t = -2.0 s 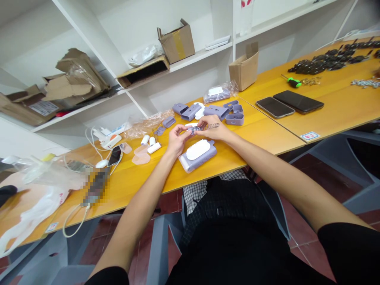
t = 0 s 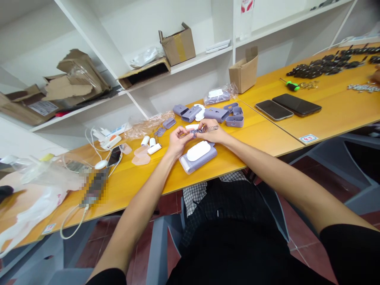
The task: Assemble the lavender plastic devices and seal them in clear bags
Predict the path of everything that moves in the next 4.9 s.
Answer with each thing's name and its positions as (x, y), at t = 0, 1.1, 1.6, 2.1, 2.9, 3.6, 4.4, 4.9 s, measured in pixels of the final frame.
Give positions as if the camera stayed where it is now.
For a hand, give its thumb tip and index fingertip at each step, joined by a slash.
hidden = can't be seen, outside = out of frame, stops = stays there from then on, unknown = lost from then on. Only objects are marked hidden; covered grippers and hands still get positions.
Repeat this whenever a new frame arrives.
metal coil spring: (207, 129) (208, 128) (208, 127) (207, 130) (208, 132) (200, 128) (199, 129) (197, 132)
right hand: (196, 134)/(200, 132) (196, 135)/(200, 130) (196, 135)/(200, 130) (196, 136)/(200, 132) (197, 139)/(197, 134) (194, 133)/(197, 133) (196, 139)/(195, 129) (200, 141)/(198, 133)

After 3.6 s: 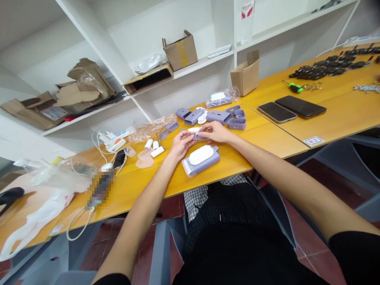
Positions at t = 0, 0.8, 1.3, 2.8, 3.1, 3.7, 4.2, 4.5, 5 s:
metal coil spring: (202, 131) (202, 132) (200, 135) (199, 139) (198, 139) (199, 139) (199, 140) (199, 141) (197, 139)
small lavender plastic plate: (195, 137) (197, 137) (199, 140) (199, 141) (197, 142) (198, 141) (199, 142) (199, 144) (197, 141)
left hand: (195, 136)/(189, 134) (195, 137)/(188, 135) (197, 142)/(192, 139) (191, 143)/(191, 137) (192, 143)/(191, 137) (194, 140)/(196, 136) (194, 142)/(197, 141) (195, 143)/(196, 142) (191, 141)/(190, 137)
right hand: (196, 136)/(199, 136) (199, 142)/(198, 132) (203, 144)/(201, 136) (205, 144)/(202, 139) (206, 142)/(204, 143) (206, 142)/(205, 144) (206, 144)/(202, 141) (206, 144)/(204, 143) (207, 144)/(200, 138)

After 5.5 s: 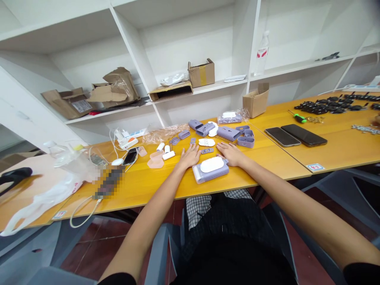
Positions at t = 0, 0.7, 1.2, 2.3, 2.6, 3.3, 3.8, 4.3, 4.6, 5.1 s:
metal coil spring: (207, 149) (207, 149) (207, 149) (208, 149) (210, 151) (214, 152) (214, 152) (214, 151) (216, 149) (218, 150)
small lavender plastic plate: (207, 151) (207, 151) (206, 150) (199, 149) (199, 151) (202, 154) (202, 154) (202, 153) (203, 151) (204, 147)
lavender plastic end cap: (246, 142) (246, 142) (244, 141) (235, 145) (234, 146) (231, 147) (231, 148) (230, 149) (231, 146) (234, 148)
left hand: (201, 151)/(201, 146) (199, 151)/(200, 143) (209, 151)/(207, 147) (205, 147)/(203, 147) (206, 149)/(204, 150) (209, 151)/(207, 153) (210, 151)/(207, 154) (211, 151)/(208, 153) (212, 151)/(208, 151) (213, 150)/(209, 146)
right hand: (217, 155)/(215, 146) (217, 155)/(216, 146) (235, 142)/(232, 139) (237, 151)/(234, 143) (236, 151)/(232, 141) (235, 152)/(230, 143) (233, 153)/(229, 144) (232, 155)/(226, 147) (229, 151)/(232, 141) (231, 141)/(232, 140)

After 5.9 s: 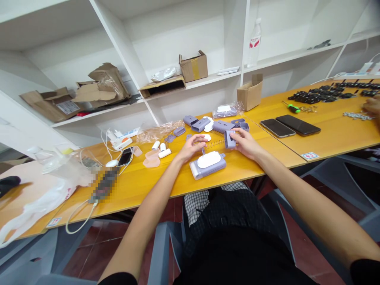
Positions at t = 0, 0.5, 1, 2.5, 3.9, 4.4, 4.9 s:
metal coil spring: (216, 142) (214, 145) (214, 144) (217, 138) (226, 140) (224, 146) (220, 150)
small lavender plastic plate: (202, 147) (199, 146) (200, 144) (202, 148) (215, 149) (215, 151) hidden
lavender plastic end cap: (230, 139) (227, 143) (227, 141) (232, 134) (245, 135) (240, 140) (231, 146)
left hand: (205, 143)/(205, 138) (211, 148)/(208, 144) (209, 146)/(207, 138) (204, 140)/(208, 144) (200, 173)/(192, 153) (202, 174)/(192, 154) (202, 175)/(194, 155)
right hand: (229, 134)/(230, 133) (225, 138)/(226, 135) (227, 135)/(228, 134) (231, 135)/(233, 126) (241, 127)/(241, 128) (234, 133)/(234, 134) (225, 141)/(224, 140)

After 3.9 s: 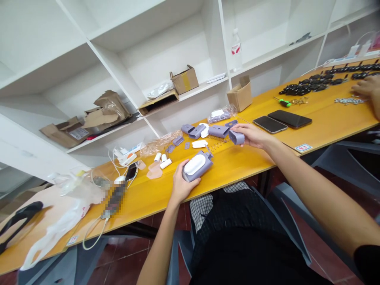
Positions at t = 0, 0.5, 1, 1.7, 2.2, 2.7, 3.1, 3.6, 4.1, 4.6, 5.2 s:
metal coil spring: (219, 144) (217, 150) (215, 155) hidden hidden hidden hidden hidden hidden hidden hidden
lavender plastic end cap: (236, 137) (232, 143) (224, 150) (218, 158) (217, 158) (218, 158) (218, 159) (217, 158) (216, 160) (217, 162) (215, 163)
left hand: (199, 178)/(189, 161) (200, 179)/(189, 161) (201, 181)/(191, 162) (202, 182)/(194, 164) stops
right hand: (231, 130)/(231, 131) (224, 137)/(225, 137) (217, 145)/(217, 144) (212, 154)/(209, 154) (210, 156)/(210, 153) (210, 158)/(209, 154) (210, 160)/(208, 155) (209, 159)/(207, 155) (212, 172)/(204, 158) (217, 177)/(203, 159) (213, 178)/(202, 160)

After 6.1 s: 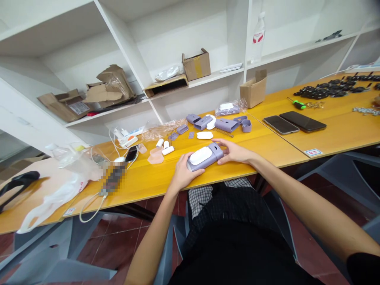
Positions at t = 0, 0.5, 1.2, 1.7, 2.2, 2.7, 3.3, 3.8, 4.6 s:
lavender device body with white oval lid: (202, 158) (204, 161) (203, 156) (203, 153) (210, 147) (209, 146) (209, 146) (209, 146) (273, 127)
lavender plastic end cap: (217, 150) (220, 154) (219, 151) (217, 149) (224, 145) (223, 144) (223, 144) (223, 144) (290, 127)
left hand: (203, 170)/(195, 154) (205, 174)/(199, 155) (202, 167)/(194, 152) (195, 163)/(192, 151) (199, 158)/(200, 144) (195, 158)/(190, 149) (191, 159)/(192, 151) (191, 159)/(194, 151) (192, 159)/(198, 154)
right hand: (217, 163)/(211, 141) (219, 170)/(210, 148) (216, 165)/(211, 144) (215, 156)/(210, 144) (221, 150)/(220, 140) (224, 152)/(225, 138) (228, 151)/(225, 143) (226, 152)/(223, 137) (274, 135)/(282, 114)

